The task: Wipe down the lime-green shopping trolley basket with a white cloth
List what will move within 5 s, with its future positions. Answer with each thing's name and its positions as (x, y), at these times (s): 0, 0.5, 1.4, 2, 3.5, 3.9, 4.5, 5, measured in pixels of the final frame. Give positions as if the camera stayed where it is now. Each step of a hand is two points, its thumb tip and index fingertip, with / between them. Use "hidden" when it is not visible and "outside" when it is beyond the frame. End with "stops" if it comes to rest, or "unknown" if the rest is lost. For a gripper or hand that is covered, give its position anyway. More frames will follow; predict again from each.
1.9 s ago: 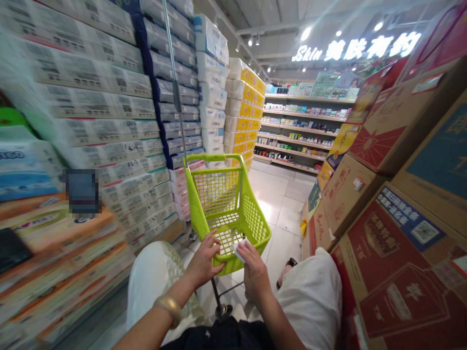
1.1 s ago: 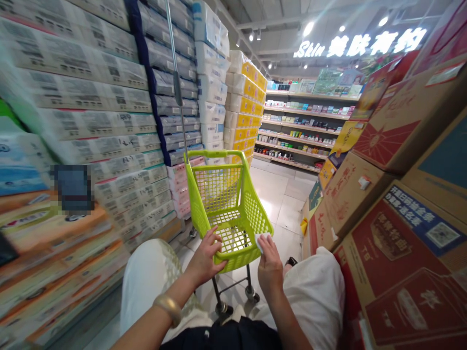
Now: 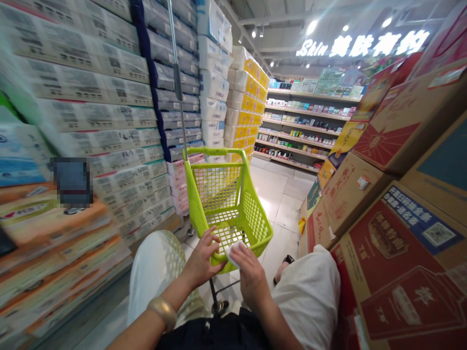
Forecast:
white cloth: (235, 252) (246, 245) (242, 247) (250, 245) (248, 246) (245, 251) (253, 246) (269, 235)
left hand: (222, 259)/(217, 258) (223, 260)/(218, 259) (223, 260)/(218, 259) (224, 260)/(220, 257) (234, 265)/(227, 263) (233, 265)/(227, 265) (233, 266)/(227, 265) (232, 261)/(225, 262)
right hand: (245, 263)/(232, 251) (251, 259)/(240, 246) (248, 261)/(236, 248) (252, 259)/(241, 245) (254, 260)/(243, 247) (253, 265)/(241, 251) (259, 259)/(247, 247) (273, 241)/(265, 237)

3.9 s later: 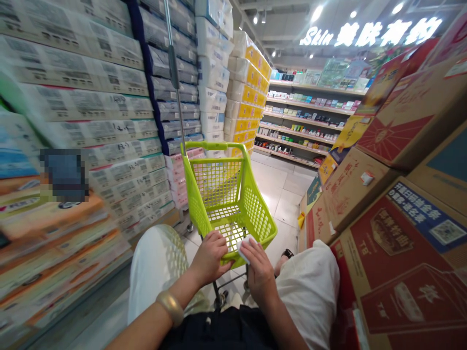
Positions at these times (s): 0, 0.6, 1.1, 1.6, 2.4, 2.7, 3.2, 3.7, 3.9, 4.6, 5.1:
lime-green shopping trolley: (225, 201) (226, 201) (226, 200) (234, 198) (245, 197) (248, 199) (251, 205) stops
white cloth: (245, 246) (253, 242) (270, 231) (268, 231) (250, 229) (238, 236) (237, 246) (245, 245) (254, 237) (249, 244) (252, 239)
left hand: (233, 261)/(227, 260) (233, 261)/(227, 260) (232, 256)/(225, 257) (227, 248)/(222, 247) (236, 243)/(244, 224) (239, 243)/(237, 231) (237, 258)/(230, 253) (238, 259)/(229, 255) stops
right hand: (253, 260)/(241, 247) (259, 255)/(247, 243) (274, 236)/(265, 233) (272, 236)/(263, 232) (253, 236)/(243, 227) (243, 244)/(231, 235) (246, 257)/(231, 250) (252, 256)/(239, 250) (257, 252)/(245, 244) (253, 257)/(243, 251) (256, 252)/(244, 243)

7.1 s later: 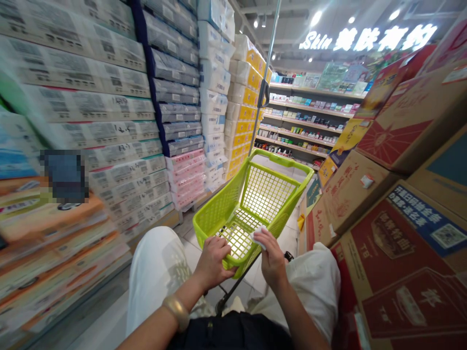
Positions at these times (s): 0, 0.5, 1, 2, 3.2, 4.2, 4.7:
white cloth: (258, 234) (258, 235) (258, 234) (257, 235) (253, 237) (255, 213) (248, 220)
left hand: (237, 265)/(229, 259) (237, 266)/(228, 260) (237, 264)/(229, 259) (237, 265)/(229, 260) (234, 265)/(227, 258) (214, 248)/(209, 241) (201, 248)/(206, 237)
right hand: (263, 248)/(252, 241) (264, 248)/(252, 240) (263, 249)/(251, 241) (263, 248)/(250, 240) (259, 245)/(247, 239) (258, 220)/(247, 216) (252, 226)/(241, 220)

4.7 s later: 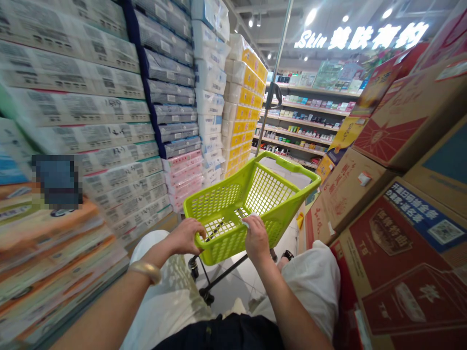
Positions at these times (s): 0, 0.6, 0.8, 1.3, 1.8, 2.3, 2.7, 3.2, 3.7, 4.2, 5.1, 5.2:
lime-green shopping trolley: (247, 207) (249, 207) (248, 207) (246, 211) (245, 218) stops
white cloth: (247, 221) (248, 222) (249, 225) (251, 229) (257, 236) (267, 235) (265, 235) (257, 237) (241, 247) (249, 242) (260, 236) (262, 235)
left hand: (199, 250)/(204, 240) (237, 237)/(233, 238) (236, 240)/(232, 243) (236, 249)/(232, 250) (235, 262)/(232, 263) stops
right hand: (250, 227)/(239, 221) (250, 233)/(238, 224) (254, 232)/(242, 224) (257, 239)/(245, 229) (263, 249)/(249, 237) (268, 251)/(255, 237) (267, 251)/(253, 237) (263, 252)/(249, 239) (255, 256)/(240, 245) (256, 255)/(242, 244) (264, 252)/(250, 239) (265, 252)/(251, 238)

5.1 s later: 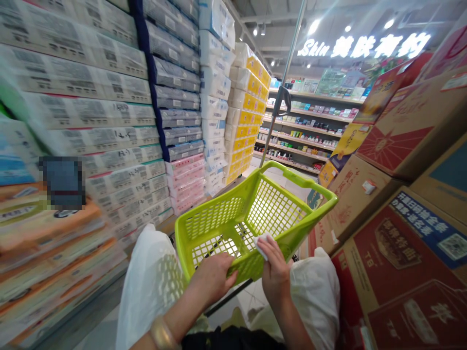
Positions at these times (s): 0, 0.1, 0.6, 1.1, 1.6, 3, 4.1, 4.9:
white cloth: (263, 243) (265, 242) (245, 253) (239, 253) (239, 253) (270, 240) (275, 238) (285, 237)
left hand: (234, 272)/(232, 273) (234, 272)/(233, 272) (233, 272)/(231, 271) (227, 269)/(224, 270) (226, 269)/(219, 270) (242, 265)/(236, 251) (244, 263)/(238, 259) (244, 262)/(238, 260)
right hand: (266, 261)/(252, 246) (267, 260)/(253, 246) (256, 266)/(242, 252) (251, 267)/(236, 253) (251, 267)/(236, 253) (274, 257)/(261, 241) (278, 254)/(266, 238) (285, 253)/(273, 237)

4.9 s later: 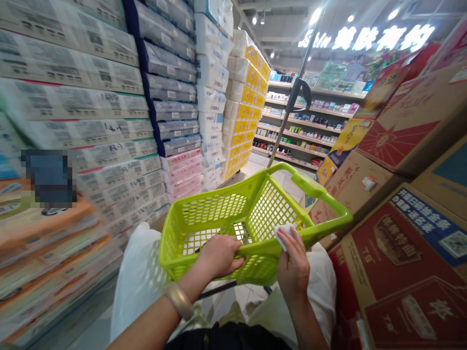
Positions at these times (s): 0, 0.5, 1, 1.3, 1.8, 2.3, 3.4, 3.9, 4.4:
white cloth: (284, 234) (283, 234) (276, 235) (266, 237) (246, 246) (270, 239) (263, 244) (261, 246) (276, 239)
right hand: (284, 251)/(272, 234) (284, 251)/(272, 235) (278, 252)/(266, 236) (272, 253)/(259, 239) (253, 260)/(240, 244) (274, 251)/(261, 237) (265, 258)/(254, 244) (272, 259)/(258, 245) (281, 250)/(268, 238)

